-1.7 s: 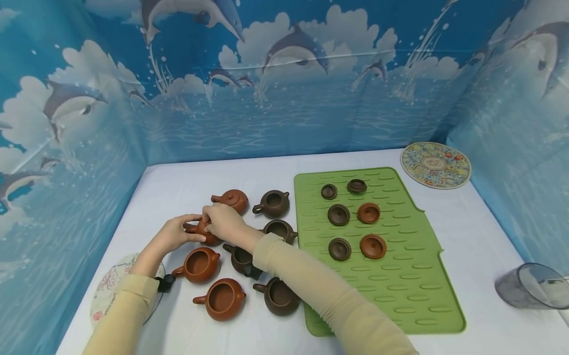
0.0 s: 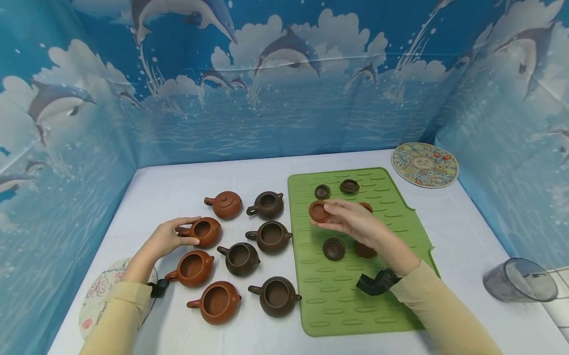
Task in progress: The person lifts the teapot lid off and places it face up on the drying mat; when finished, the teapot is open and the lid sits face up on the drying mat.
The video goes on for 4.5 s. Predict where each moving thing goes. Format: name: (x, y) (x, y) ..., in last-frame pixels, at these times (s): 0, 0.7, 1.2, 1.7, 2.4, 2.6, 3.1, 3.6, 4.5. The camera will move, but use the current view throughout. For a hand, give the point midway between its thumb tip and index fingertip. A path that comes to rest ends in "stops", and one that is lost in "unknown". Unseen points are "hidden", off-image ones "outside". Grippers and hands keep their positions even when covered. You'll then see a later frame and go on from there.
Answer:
red clay teapot lid: (319, 211) (383, 177) (378, 185) stops
red clay teapot lid: (228, 200) (228, 200) (228, 200) (228, 200) (228, 200) (228, 200) (228, 200) (224, 201) (248, 182)
left hand: (210, 230) (210, 230) (210, 229) (210, 229) (203, 209) (204, 200) (220, 200) stops
right hand: (331, 205) (394, 170) (388, 179) (385, 178) (341, 163) (298, 171) (238, 191) (228, 201) (260, 179)

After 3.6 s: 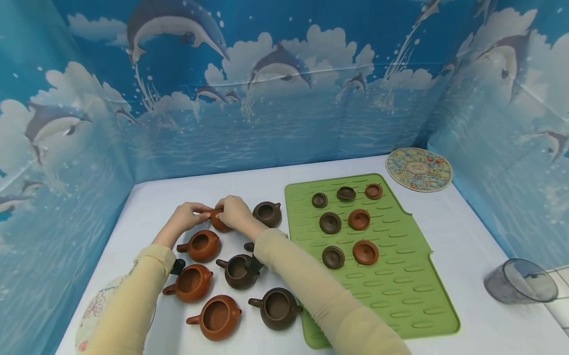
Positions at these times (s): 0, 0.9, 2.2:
red clay teapot lid: (220, 212) (243, 191) (390, 211)
right hand: (225, 211) (256, 189) (402, 203)

